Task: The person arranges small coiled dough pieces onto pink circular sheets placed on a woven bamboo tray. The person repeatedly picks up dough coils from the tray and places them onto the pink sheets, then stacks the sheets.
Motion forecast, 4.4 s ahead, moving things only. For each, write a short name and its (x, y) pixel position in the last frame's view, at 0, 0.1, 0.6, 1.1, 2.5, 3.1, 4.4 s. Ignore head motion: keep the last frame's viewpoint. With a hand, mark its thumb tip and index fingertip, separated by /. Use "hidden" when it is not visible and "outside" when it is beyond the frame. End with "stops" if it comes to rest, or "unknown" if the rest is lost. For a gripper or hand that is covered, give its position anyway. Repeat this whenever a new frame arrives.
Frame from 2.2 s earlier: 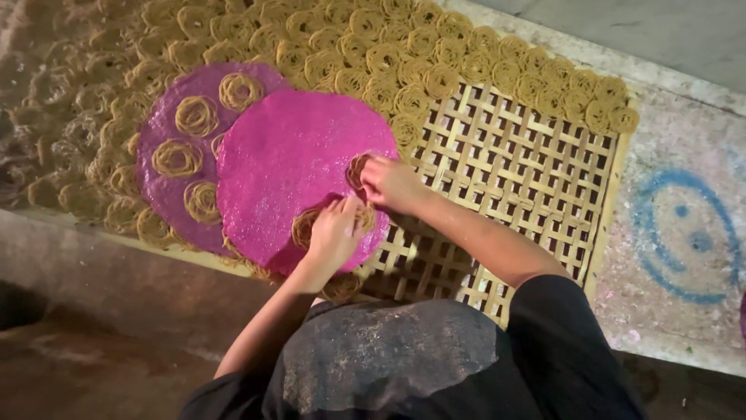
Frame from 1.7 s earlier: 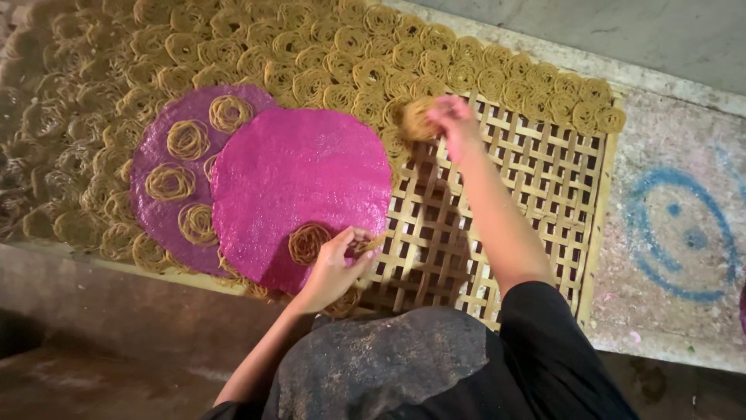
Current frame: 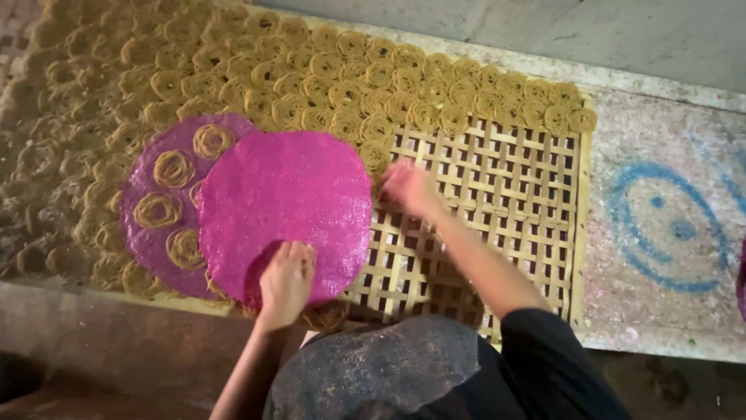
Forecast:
bright pink round sheet: (286, 217) (286, 217) (286, 217) (286, 217) (260, 181) (511, 223) (629, 279)
purplish pink round sheet: (181, 201) (181, 201) (181, 201) (181, 201) (181, 201) (181, 201) (369, 231)
yellow dough coil: (298, 261) (321, 263) (476, 127) (447, 110) (437, 124) stops
yellow dough coil: (213, 141) (213, 141) (213, 141) (213, 141) (213, 141) (213, 141) (405, 182)
left hand: (308, 256)/(304, 256) (338, 264)/(329, 260) (332, 252)/(320, 239) (300, 255)/(287, 244) (201, 169)/(166, 172) (329, 183)/(325, 167) (357, 190)/(352, 174)
right hand: (399, 178)/(393, 182) (356, 232)/(349, 236) (481, 126)/(490, 106) (458, 106)/(458, 95) (465, 212)/(466, 210) (575, 226)/(596, 207) (410, 198)/(410, 189)

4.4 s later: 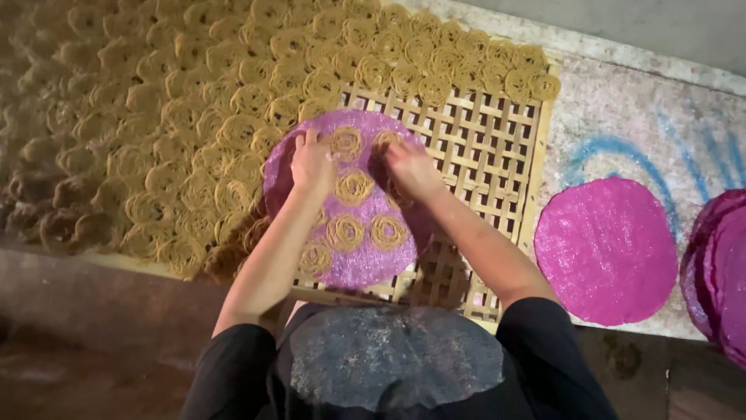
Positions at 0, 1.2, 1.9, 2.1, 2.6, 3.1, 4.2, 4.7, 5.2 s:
purplish pink round sheet: (347, 198) (351, 205) (351, 205) (351, 205) (351, 205) (351, 205) (351, 205) (351, 205) (376, 223)
yellow dough coil: (387, 146) (442, 98) stops
yellow dough coil: (345, 144) (428, 118) (481, 101) (471, 103) stops
yellow dough coil: (399, 191) (399, 191) (400, 197) (400, 210) (415, 218) (404, 220) (465, 209) (497, 106) (497, 113)
yellow dough coil: (353, 187) (353, 187) (353, 187) (353, 187) (353, 187) (364, 205) (365, 210) (364, 209) (382, 213)
left hand: (335, 156)/(330, 138) (409, 123)/(404, 96) (392, 191)/(391, 175) (400, 200)/(395, 186) (407, 197)/(410, 188) (360, 215)/(361, 192) (352, 212)/(345, 195) (352, 212)/(344, 200) (379, 217)/(376, 204)
right hand: (391, 166)/(391, 156) (427, 127)/(421, 126) (485, 114)/(502, 96) (435, 188)/(432, 186) (432, 220)/(432, 216) (382, 242)/(405, 223) (474, 204)/(472, 190) (503, 109)/(514, 96) (394, 222)/(399, 210)

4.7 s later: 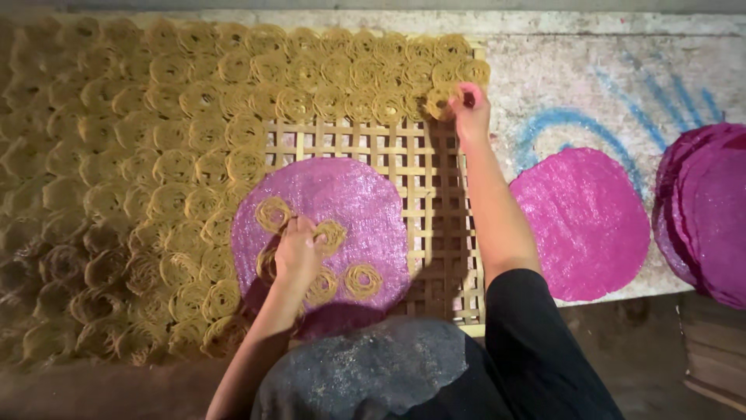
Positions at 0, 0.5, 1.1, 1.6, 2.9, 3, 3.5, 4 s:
purplish pink round sheet: (319, 245) (341, 249) (342, 242) (344, 242) (331, 233) (317, 219) (306, 211) (318, 208)
yellow dough coil: (441, 103) (429, 131) stops
yellow dough coil: (329, 236) (346, 237) (337, 241) (329, 248) (330, 232) (338, 222) (462, 110) (461, 128)
left hand: (322, 238)/(311, 228) (349, 237)/(343, 225) (278, 225)/(259, 202) (280, 224)/(271, 211) (301, 241)/(302, 220) (277, 237)/(276, 219) (223, 221)/(229, 210) (257, 209)/(262, 200)
right hand: (450, 102)/(457, 88) (365, 239)/(368, 226) (337, 252)/(350, 231) (331, 247)/(336, 235) (335, 220)/(339, 220) (359, 210)/(359, 209) (467, 104)/(472, 92) (408, 113)/(414, 96)

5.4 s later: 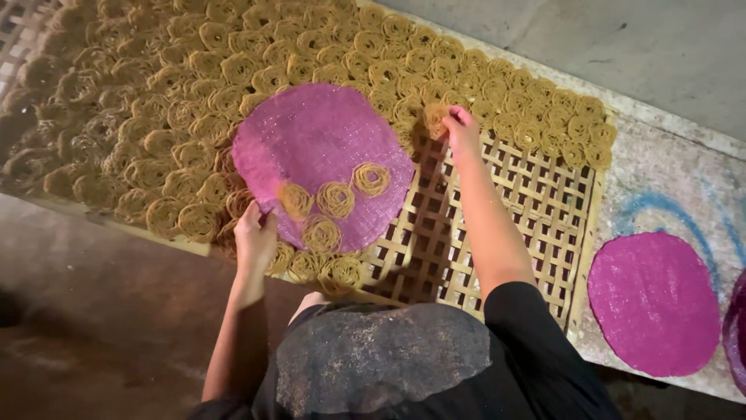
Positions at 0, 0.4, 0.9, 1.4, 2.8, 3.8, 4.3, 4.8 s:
purplish pink round sheet: (323, 167) (326, 166) (357, 165) (340, 162) (339, 154) (322, 166) (346, 169) (348, 171)
yellow dough coil: (295, 201) (295, 201) (358, 196) (388, 183) (462, 139) stops
yellow dough coil: (322, 236) (322, 236) (322, 236) (322, 236) (360, 215) (431, 150) (438, 158) (438, 158)
yellow dough coil: (336, 199) (336, 199) (336, 199) (336, 199) (336, 199) (336, 199) (379, 196) (384, 211)
left hand: (273, 212)/(271, 204) (282, 208)/(283, 201) (329, 203)/(335, 190) (296, 209)/(294, 198) (333, 223)/(319, 195) (303, 218)/(301, 209) (345, 214)/(351, 193) (342, 220)/(338, 203)
right hand: (445, 118)/(445, 111) (431, 127)/(440, 111) (376, 185)/(367, 184) (418, 170)/(418, 163) (349, 226)/(352, 206) (427, 159)/(437, 141) (374, 201)/(370, 194) (391, 200)/(381, 196)

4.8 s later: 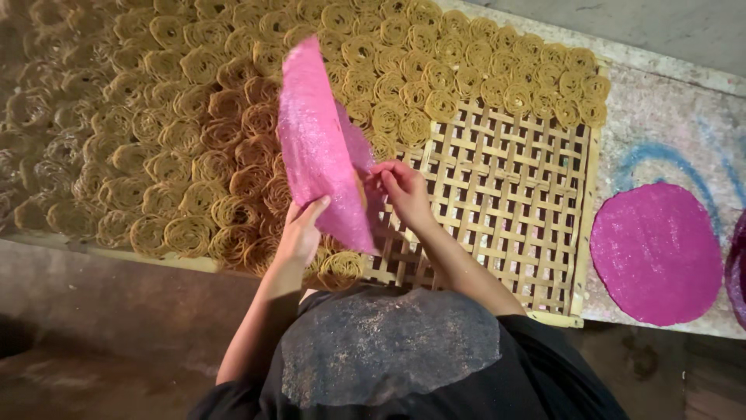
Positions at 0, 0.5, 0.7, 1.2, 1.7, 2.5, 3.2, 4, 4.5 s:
purplish pink round sheet: (326, 149) (315, 147) (322, 150) (290, 147) (271, 166) (286, 125) (300, 122) (319, 128) (297, 135)
yellow dough coil: (362, 187) (362, 190) (355, 186) (386, 184) (435, 123) stops
yellow dough coil: (352, 159) (352, 159) (352, 159) (352, 159) (352, 159) (351, 178) (361, 185) (374, 181) (461, 133)
left hand: (326, 200)/(321, 184) (309, 207)/(312, 193) (320, 211)/(321, 194) (264, 230)/(268, 211) (231, 231)/(220, 226) (318, 203)/(323, 179) (333, 217)/(343, 197) (338, 217)/(344, 189) (273, 202)/(279, 177)
right hand: (374, 174)/(364, 171) (373, 182)/(370, 181) (349, 197)/(350, 184) (397, 181)/(395, 177) (440, 122)/(445, 117) (345, 184)/(340, 174) (360, 190)/(359, 183) (378, 177)/(374, 179) (464, 119)/(458, 121)

